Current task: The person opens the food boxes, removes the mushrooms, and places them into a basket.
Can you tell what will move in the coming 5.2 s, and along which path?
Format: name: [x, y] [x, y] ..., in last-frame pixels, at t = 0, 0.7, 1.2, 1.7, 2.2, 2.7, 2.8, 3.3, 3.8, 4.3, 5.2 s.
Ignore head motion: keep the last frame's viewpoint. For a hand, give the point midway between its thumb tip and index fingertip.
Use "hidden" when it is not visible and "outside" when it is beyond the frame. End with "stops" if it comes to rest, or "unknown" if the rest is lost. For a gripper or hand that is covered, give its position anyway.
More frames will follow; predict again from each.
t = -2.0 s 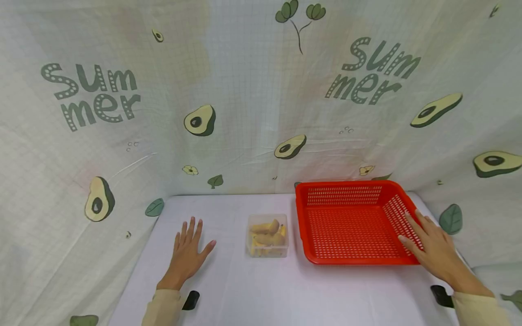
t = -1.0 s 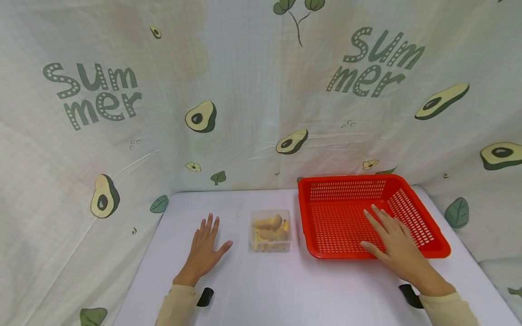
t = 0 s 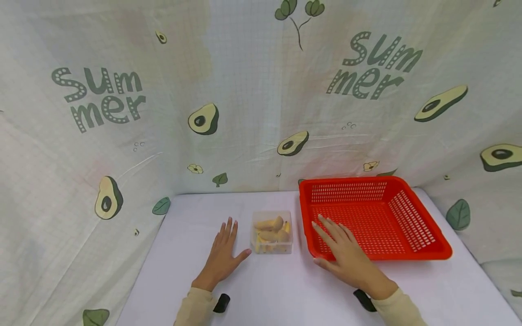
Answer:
left hand: [242, 239] [253, 243] [256, 242] [256, 240] [259, 241] [259, 241] [259, 241] [260, 243] [255, 242] [254, 245] [252, 245]
right hand: [315, 245] [283, 256] [272, 251] [272, 245] [270, 244] [269, 243] [269, 243] [267, 241] [267, 234] [270, 218] [276, 206]

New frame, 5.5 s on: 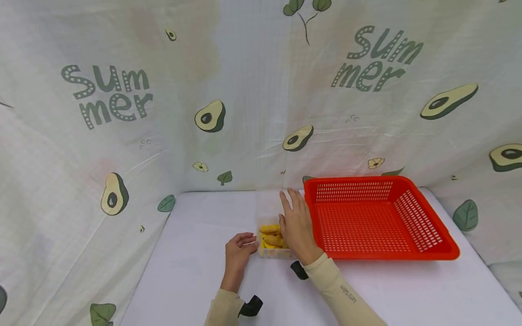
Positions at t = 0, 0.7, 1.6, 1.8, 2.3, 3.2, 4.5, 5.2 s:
tan thick-stemmed mushroom: [275, 240] [275, 240] [275, 240] [275, 241] [276, 238] [278, 227] [343, 199] [332, 208]
right hand: [282, 206] [283, 209] [284, 243] [284, 246] [285, 247] [290, 240] [357, 212] [344, 217]

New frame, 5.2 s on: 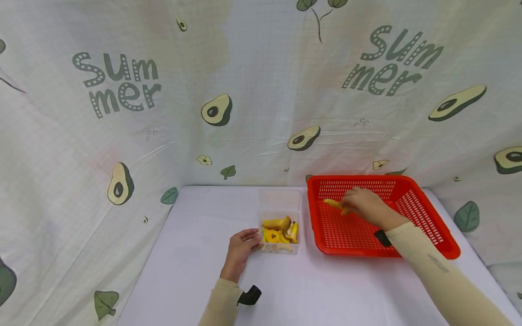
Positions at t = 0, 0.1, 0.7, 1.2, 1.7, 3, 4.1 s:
tan thick-stemmed mushroom: [335, 205] [334, 205] [330, 213] [328, 213] hidden [331, 215] [331, 215]
right hand: [347, 214] [345, 215] [339, 220] [337, 220] [320, 222] [276, 238] [286, 231]

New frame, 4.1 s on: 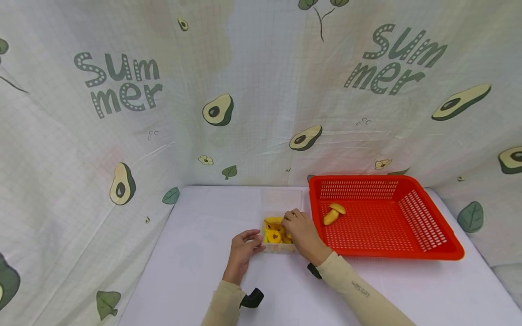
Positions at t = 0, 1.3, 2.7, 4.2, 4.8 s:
tan thick-stemmed mushroom: [277, 221] [304, 209] [338, 211] hidden [336, 218]
right hand: [287, 231] [314, 224] [349, 224] [332, 228] [307, 239]

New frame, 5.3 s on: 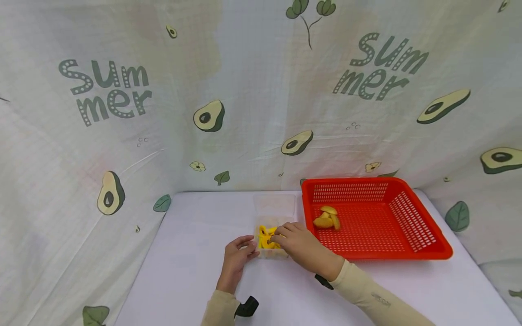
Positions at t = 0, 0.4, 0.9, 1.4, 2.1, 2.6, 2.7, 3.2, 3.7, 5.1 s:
yellow chanterelle mushroom: [268, 242] [268, 242] [267, 241] [267, 241] [268, 241] [269, 240] [270, 239] [277, 235] [295, 226] [349, 213]
right hand: [279, 249] [274, 251] [270, 250] [267, 246] [267, 247] [269, 247] [270, 247] [277, 239] [300, 234] [361, 223]

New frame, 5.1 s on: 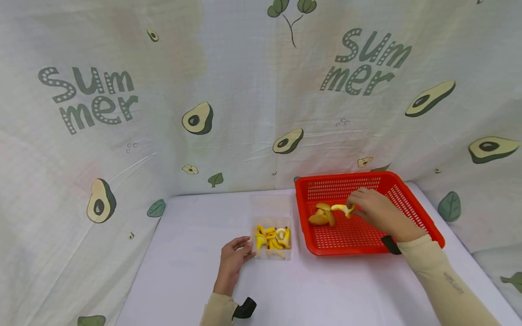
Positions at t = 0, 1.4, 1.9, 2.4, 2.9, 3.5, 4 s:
right hand: [354, 218] [353, 221] [329, 223] [302, 231] [287, 243] stops

